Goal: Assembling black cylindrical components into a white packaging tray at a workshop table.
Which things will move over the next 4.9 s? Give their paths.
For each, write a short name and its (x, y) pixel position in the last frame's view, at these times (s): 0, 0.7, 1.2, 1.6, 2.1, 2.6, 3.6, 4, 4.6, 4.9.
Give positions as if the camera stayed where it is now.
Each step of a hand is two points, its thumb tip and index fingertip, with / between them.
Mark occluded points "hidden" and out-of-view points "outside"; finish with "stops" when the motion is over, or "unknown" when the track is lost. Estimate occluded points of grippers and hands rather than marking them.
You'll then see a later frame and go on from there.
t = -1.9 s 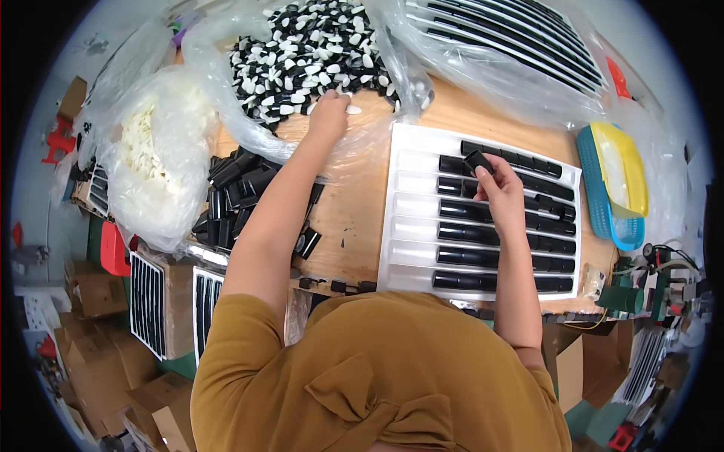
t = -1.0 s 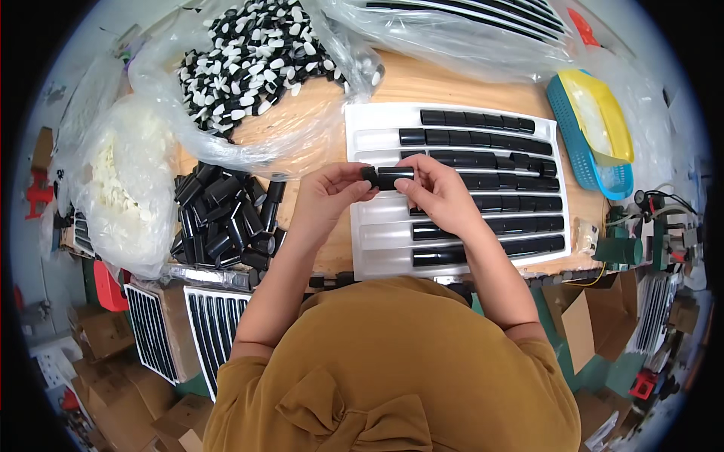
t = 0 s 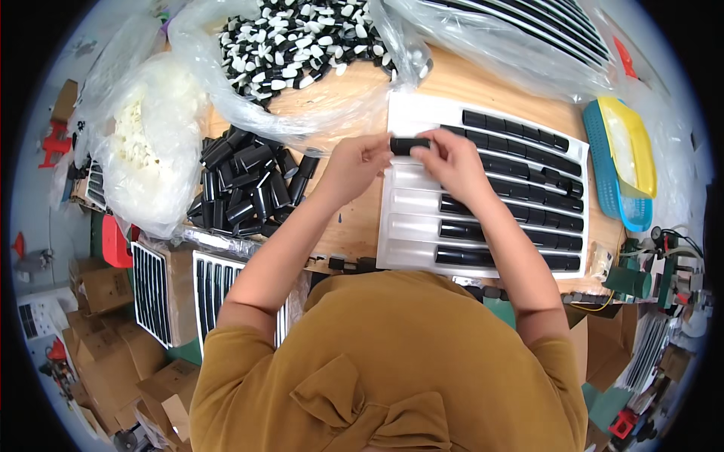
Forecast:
glossy black tube cap: (411, 146) (413, 110) stops
glossy black tube cap: (474, 119) (474, 119) (474, 119) (479, 116) (483, 143) (464, 176) (440, 185) (445, 129) (444, 112) (445, 114)
black plug with white applicator tip: hidden hidden (368, 63) (361, 117) (397, 144) (399, 164) (417, 187) hidden hidden hidden
black plug with white applicator tip: hidden hidden hidden hidden hidden hidden hidden hidden (330, 86) (369, 127)
left hand: (387, 157)/(392, 139) (353, 96)/(354, 92) (376, 68)/(373, 64) (370, 124)/(372, 111) (393, 155)/(395, 137) (398, 176)/(397, 150) (421, 199)/(424, 179) (330, 93)/(332, 80) (335, 94)/(321, 86) (368, 130)/(366, 122)
right hand: (419, 150)/(422, 138) (431, 108)/(440, 104) (480, 117)/(494, 120) (470, 119)/(490, 117) (455, 142)/(458, 132) (438, 182)/(442, 169) (447, 193)/(443, 178) (453, 141)/(456, 127) (449, 111)/(466, 112) (474, 108)/(486, 111)

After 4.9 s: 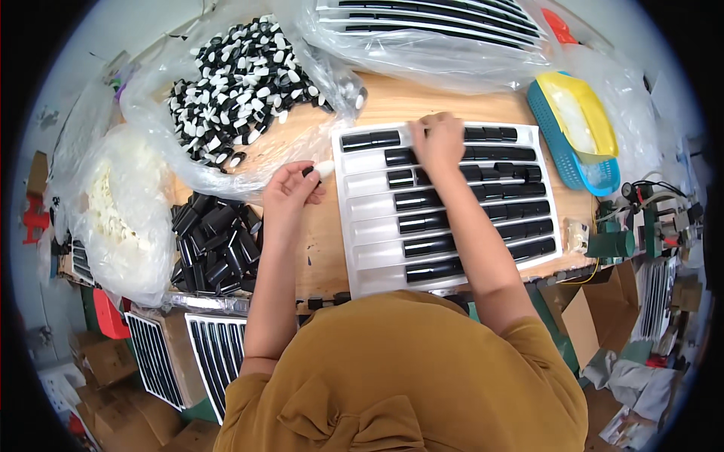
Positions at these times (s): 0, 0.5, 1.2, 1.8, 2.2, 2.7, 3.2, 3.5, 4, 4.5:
glossy black tube cap: (428, 135) (422, 135) (385, 191) (376, 197) (422, 133) (414, 136) stops
glossy black tube cap: (474, 133) (474, 133) (474, 133) (474, 133) (474, 133) (474, 133) (453, 130) (411, 154) (400, 178) (385, 198)
black plug with white applicator tip: (317, 171) (354, 177) (365, 193) (358, 199) hidden hidden hidden hidden hidden hidden
black plug with white applicator tip: hidden hidden hidden hidden hidden (247, 151) (341, 173) (349, 176) (361, 186) (364, 201)
left hand: (316, 174)/(313, 165) (351, 183)/(351, 170) (365, 204)/(365, 184) (361, 207)/(364, 191) (235, 153)/(231, 150) (250, 152)/(248, 143) (347, 175)/(341, 160) (343, 179)/(342, 165) (353, 197)/(349, 177) (368, 212)/(364, 195)
right hand: (415, 125)/(429, 124) (419, 138)/(428, 129) (396, 196)/(393, 182) (387, 205)/(386, 192) (426, 132)/(440, 130) (467, 122)/(478, 126) (449, 136)/(466, 123) (420, 158)/(419, 144) (408, 183)/(403, 167) (394, 204)/(388, 186)

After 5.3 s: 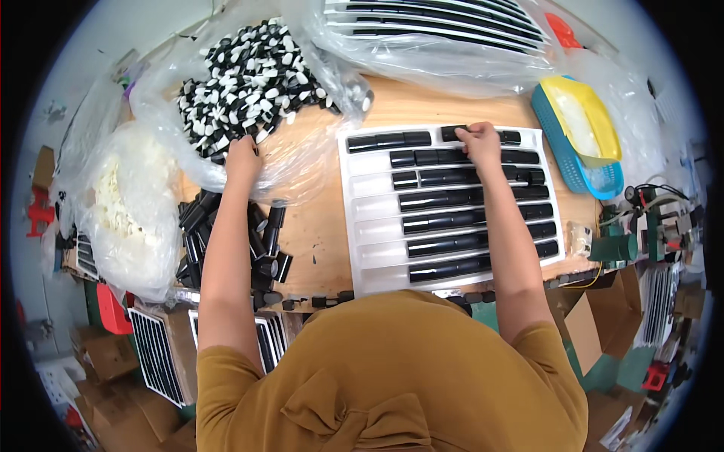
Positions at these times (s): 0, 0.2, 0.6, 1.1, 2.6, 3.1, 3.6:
black plug with white applicator tip: (255, 149) (263, 145) (319, 164) (360, 174) hidden hidden hidden
left hand: (251, 152)/(251, 148) (266, 144)/(253, 148) (313, 167)/(314, 158) (355, 176)/(355, 166) (232, 156)/(224, 157) (234, 146)/(230, 147) (336, 157)/(344, 149)
right hand: (456, 130)/(469, 130) (446, 132)/(459, 132) (492, 131)/(507, 134) (471, 136)/(485, 127) (484, 128)/(495, 130) (500, 125)/(506, 130) (486, 137)/(504, 129)

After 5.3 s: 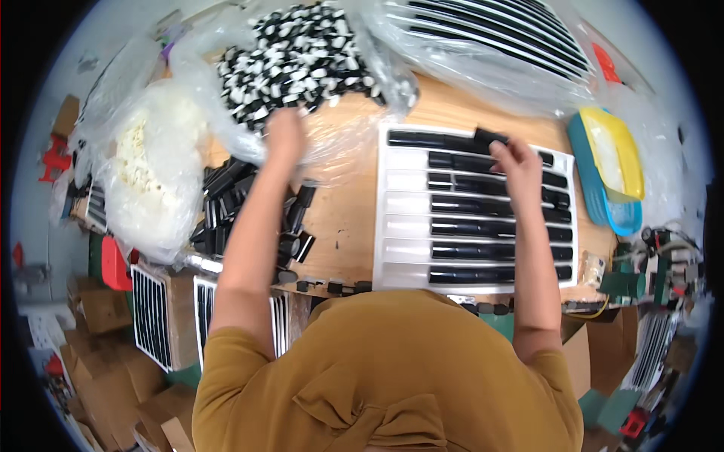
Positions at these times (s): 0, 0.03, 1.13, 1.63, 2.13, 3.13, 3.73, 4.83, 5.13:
glossy black tube cap: (491, 139) (506, 136) (526, 156) stops
glossy black tube cap: (547, 159) (547, 159) (548, 157) (465, 177) (449, 196) (546, 159) stops
glossy black tube cap: hidden hidden hidden (567, 200) (567, 200) hidden (556, 201) (436, 207) (447, 205)
black plug with white applicator tip: hidden hidden (380, 154) (421, 176) (421, 196) hidden hidden hidden hidden
black plug with white applicator tip: hidden hidden hidden hidden hidden (280, 129) (296, 106) (410, 205) (423, 203)
left hand: (319, 128)/(319, 126) (297, 126)/(296, 125) (374, 156)/(379, 144) (410, 185)/(413, 168) (422, 209)/(430, 187) (275, 135)/(271, 130) (296, 111)/(289, 111) (408, 215)/(416, 197) (421, 213)/(430, 195)
right hand: (486, 152)/(492, 145) (504, 145)/(511, 140) (542, 157)/(556, 160) (458, 186)/(456, 173) (443, 206)/(441, 194) (543, 157)/(551, 161) (557, 199)/(569, 199) (442, 214)/(440, 199) (451, 207)/(448, 197)

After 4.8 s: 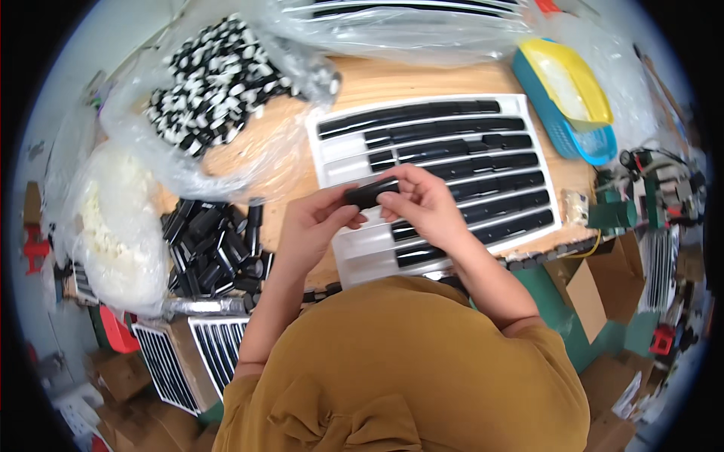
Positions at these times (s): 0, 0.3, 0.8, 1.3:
glossy black tube cap: (377, 192) (389, 186) (386, 184) (440, 124)
left hand: (350, 208)/(355, 187) (361, 203)/(367, 181) (365, 201)/(372, 178) (298, 104)/(304, 97)
right hand: (385, 197)/(379, 182) (391, 188)/(387, 178) (387, 188)/(384, 176) (440, 131)/(442, 119)

